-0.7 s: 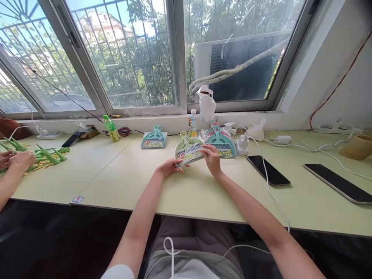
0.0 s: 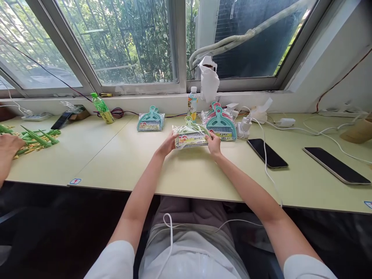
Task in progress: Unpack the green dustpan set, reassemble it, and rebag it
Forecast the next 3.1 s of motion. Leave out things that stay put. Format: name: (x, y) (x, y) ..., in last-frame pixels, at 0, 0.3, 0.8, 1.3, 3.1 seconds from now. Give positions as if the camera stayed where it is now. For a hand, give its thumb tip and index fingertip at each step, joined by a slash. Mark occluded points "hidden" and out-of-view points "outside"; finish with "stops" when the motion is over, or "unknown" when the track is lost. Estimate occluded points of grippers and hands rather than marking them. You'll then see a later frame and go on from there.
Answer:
bagged green dustpan set: (191, 136) (195, 133) (192, 131) (197, 132) (221, 128)
left hand: (180, 134)/(179, 129) (190, 146)/(189, 133) (182, 133)/(170, 126) (192, 142)/(189, 139) (210, 136)/(207, 133)

